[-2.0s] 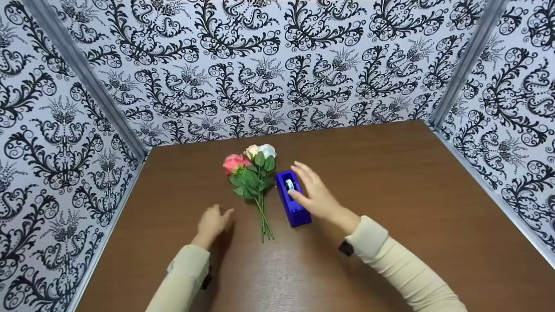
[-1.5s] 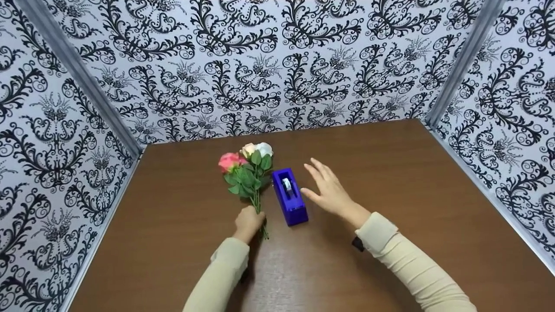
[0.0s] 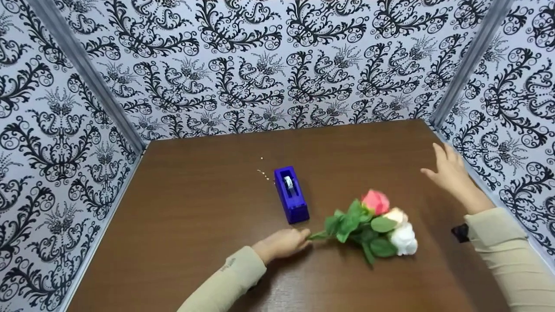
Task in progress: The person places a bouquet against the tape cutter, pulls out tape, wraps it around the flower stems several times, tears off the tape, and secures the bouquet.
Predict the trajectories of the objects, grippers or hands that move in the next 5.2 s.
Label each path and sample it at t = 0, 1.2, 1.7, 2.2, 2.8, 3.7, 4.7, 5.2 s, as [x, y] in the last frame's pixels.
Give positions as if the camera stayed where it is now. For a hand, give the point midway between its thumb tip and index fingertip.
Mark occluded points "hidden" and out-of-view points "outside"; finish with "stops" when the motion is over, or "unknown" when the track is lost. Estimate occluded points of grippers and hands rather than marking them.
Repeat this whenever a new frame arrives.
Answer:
bouquet of artificial roses: [362, 228] [354, 220] [354, 220] [354, 220] [358, 224] [355, 205] [354, 205] [349, 197]
left hand: [308, 242] [296, 210] [294, 207] [293, 207] [297, 241] [303, 236] [299, 233] [300, 233]
right hand: [430, 159] [302, 204] [299, 196] unknown

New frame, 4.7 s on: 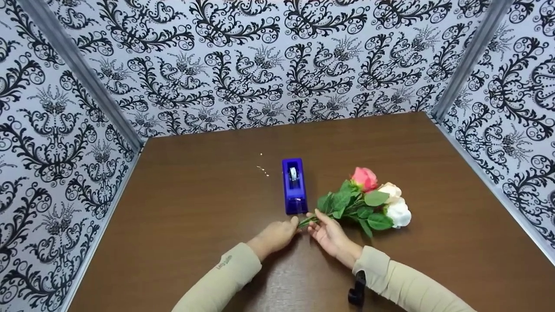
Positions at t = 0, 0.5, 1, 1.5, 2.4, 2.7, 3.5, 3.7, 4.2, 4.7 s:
bouquet of artificial roses: [356, 205] [351, 197] [347, 189] [347, 191] [354, 197] [354, 192] [346, 182] [343, 182] [347, 189] [350, 187]
left hand: [299, 230] [300, 230] [304, 226] [302, 223] [295, 214] [292, 213] stops
right hand: [315, 213] [315, 209] [315, 205] [312, 205] [314, 200] [312, 200] [310, 196] stops

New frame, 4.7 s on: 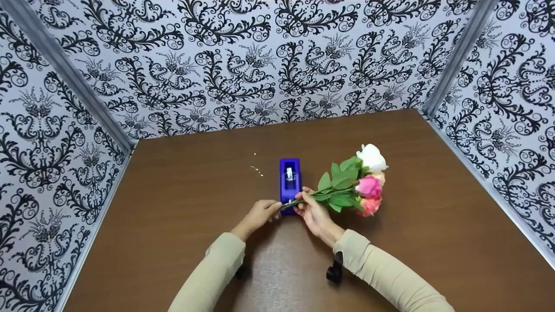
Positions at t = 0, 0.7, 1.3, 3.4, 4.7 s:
bouquet of artificial roses: [344, 186] [349, 197] [347, 194] [344, 200] [331, 159]
left hand: [284, 210] [286, 214] [287, 213] [293, 204] [311, 229]
right hand: [305, 193] [307, 199] [305, 200] [300, 217] [311, 209]

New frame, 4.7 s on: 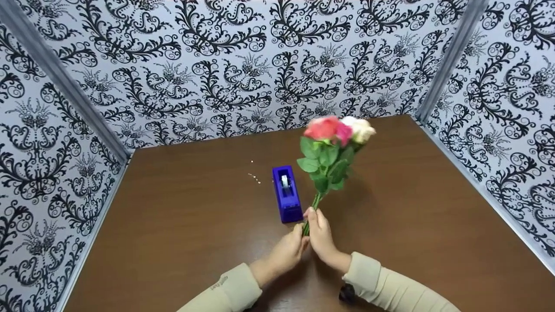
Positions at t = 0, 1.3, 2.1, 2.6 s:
bouquet of artificial roses: [328, 165] [312, 163] [264, 162] hidden
left hand: [310, 235] [309, 235] [269, 223] unknown
right hand: [309, 215] [303, 215] [334, 198] unknown

